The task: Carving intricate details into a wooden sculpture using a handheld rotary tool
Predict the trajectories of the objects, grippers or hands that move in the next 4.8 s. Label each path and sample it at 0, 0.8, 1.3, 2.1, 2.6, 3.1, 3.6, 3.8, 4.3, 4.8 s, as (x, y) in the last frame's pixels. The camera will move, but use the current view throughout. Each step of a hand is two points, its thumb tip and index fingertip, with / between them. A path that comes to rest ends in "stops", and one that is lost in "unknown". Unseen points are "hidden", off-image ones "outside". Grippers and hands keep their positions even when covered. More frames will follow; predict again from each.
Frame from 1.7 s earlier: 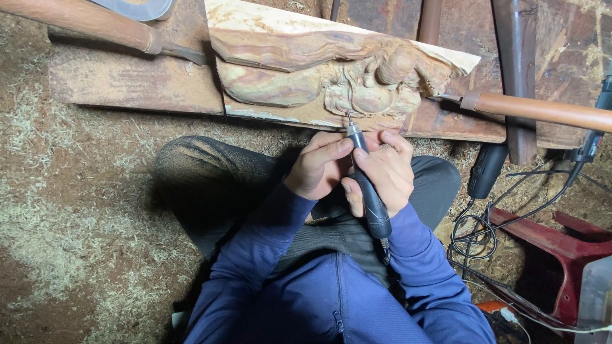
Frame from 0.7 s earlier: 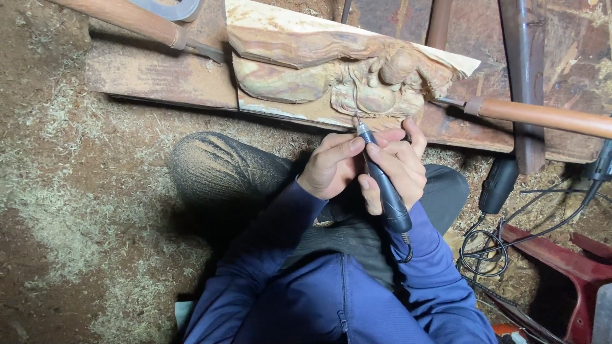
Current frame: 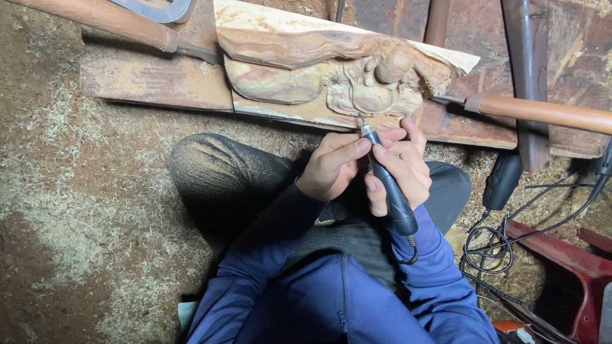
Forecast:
dark handheld rotary carving tool: (389, 184) (396, 179) (399, 183) (389, 184) (394, 185) (397, 184) (399, 185) (401, 186) (412, 193) (398, 189)
left hand: (374, 138)/(388, 151) (372, 133)/(383, 135) (376, 135)/(389, 135) (371, 134)/(383, 139) (375, 136)/(386, 141) (375, 136)/(391, 138) (377, 139)/(391, 141) (380, 138)/(394, 141) (400, 146)/(409, 154) (380, 140)/(400, 142)
right hand: (367, 180)/(373, 148) (367, 164)/(375, 136) (372, 169)/(378, 140) (361, 168)/(370, 140) (365, 170)/(373, 142) (368, 171)/(376, 142) (371, 171)/(379, 142) (371, 172)/(380, 142) (384, 181)/(394, 150) (371, 175)/(384, 142)

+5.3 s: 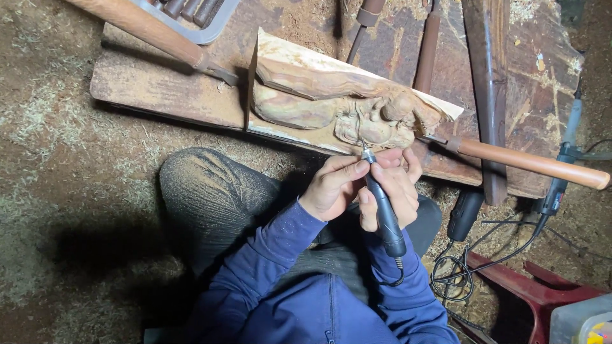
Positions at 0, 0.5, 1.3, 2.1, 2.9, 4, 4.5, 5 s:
dark handheld rotary carving tool: (383, 205) (380, 203) (385, 206) (390, 209) (417, 206) (402, 191) (401, 190) (402, 195)
left hand: (369, 159)/(381, 165) (366, 160)/(376, 166) (370, 162)/(378, 172) (380, 163)/(390, 171) (381, 165)/(394, 170) (373, 153)/(388, 147) (371, 152)/(387, 148) (371, 158)/(385, 156)
right hand: (359, 190)/(372, 164) (356, 189)/(369, 163) (358, 189)/(371, 164) (364, 195)/(375, 171) (387, 201)/(389, 166) (370, 181)/(376, 150) (368, 180)/(376, 147) (370, 185)/(375, 156)

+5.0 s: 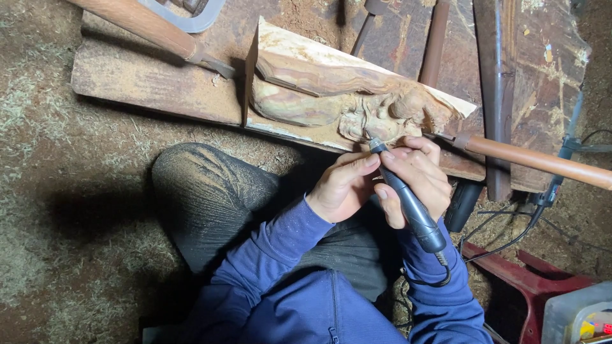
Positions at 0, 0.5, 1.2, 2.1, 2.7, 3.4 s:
dark handheld rotary carving tool: (408, 197) (411, 204) (406, 210) (404, 209) (418, 216) (416, 212)
left hand: (375, 156)/(390, 155) (384, 157)/(394, 165) (391, 166)/(398, 175) (390, 164)/(402, 172) (408, 172)/(416, 184) (397, 171)/(408, 179)
right hand: (375, 187)/(380, 155) (379, 193)/(381, 162) (376, 199)/(383, 168) (371, 197)/(377, 168) (388, 205)/(397, 173) (389, 204)/(394, 172)

